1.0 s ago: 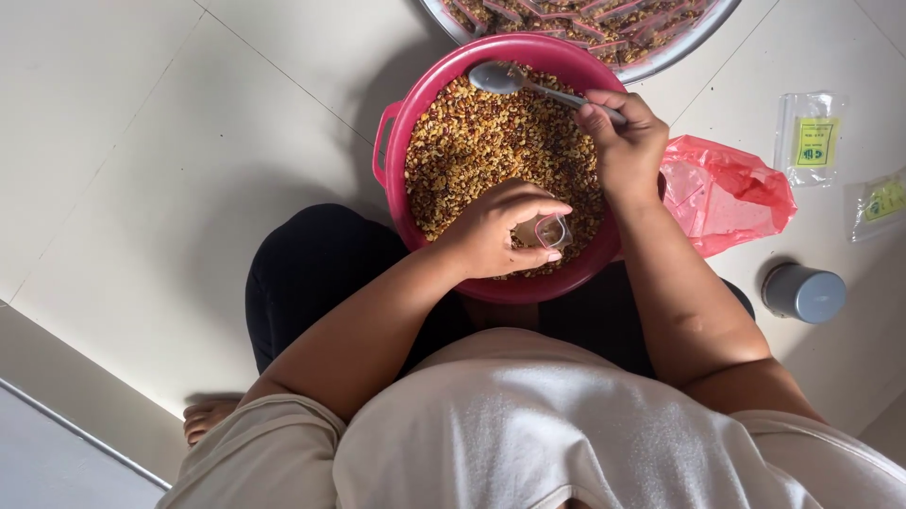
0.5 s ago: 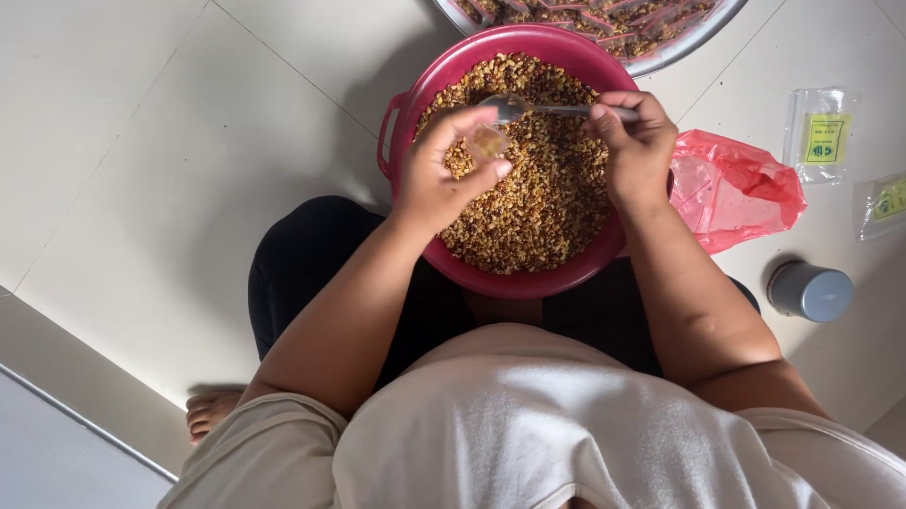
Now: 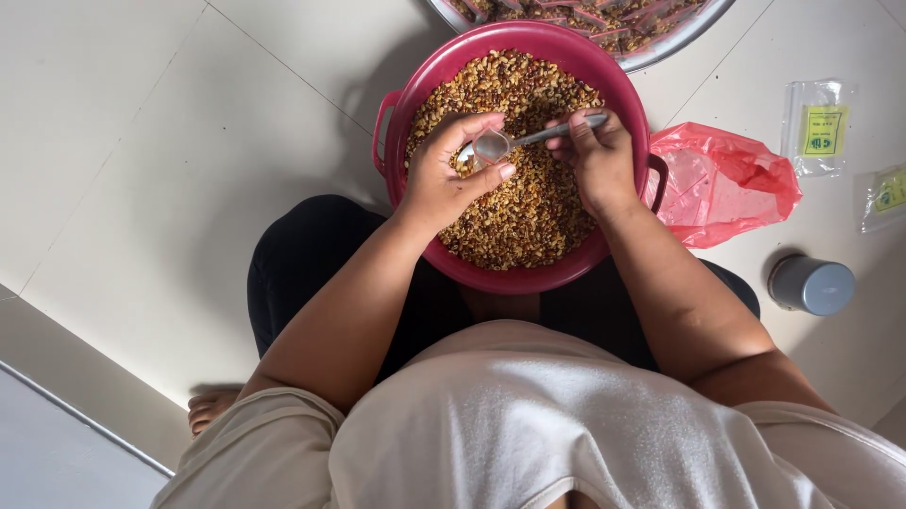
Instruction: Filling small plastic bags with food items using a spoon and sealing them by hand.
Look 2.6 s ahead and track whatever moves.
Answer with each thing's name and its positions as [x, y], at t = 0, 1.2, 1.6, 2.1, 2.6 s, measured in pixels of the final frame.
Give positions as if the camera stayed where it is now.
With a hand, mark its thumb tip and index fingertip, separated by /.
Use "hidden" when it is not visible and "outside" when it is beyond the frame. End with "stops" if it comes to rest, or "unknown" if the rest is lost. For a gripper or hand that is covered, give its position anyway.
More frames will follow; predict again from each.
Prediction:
metal spoon: [538, 136] [634, 131] [626, 140] [624, 147] [612, 167]
small clear plastic bag: [484, 151] [501, 168] stops
left hand: [512, 171]/[500, 118] [522, 194]/[514, 140] stops
right hand: [579, 113]/[573, 116] [706, 87]/[698, 96] [690, 106]/[684, 108] [682, 125]/[680, 120] [672, 172]/[678, 163]

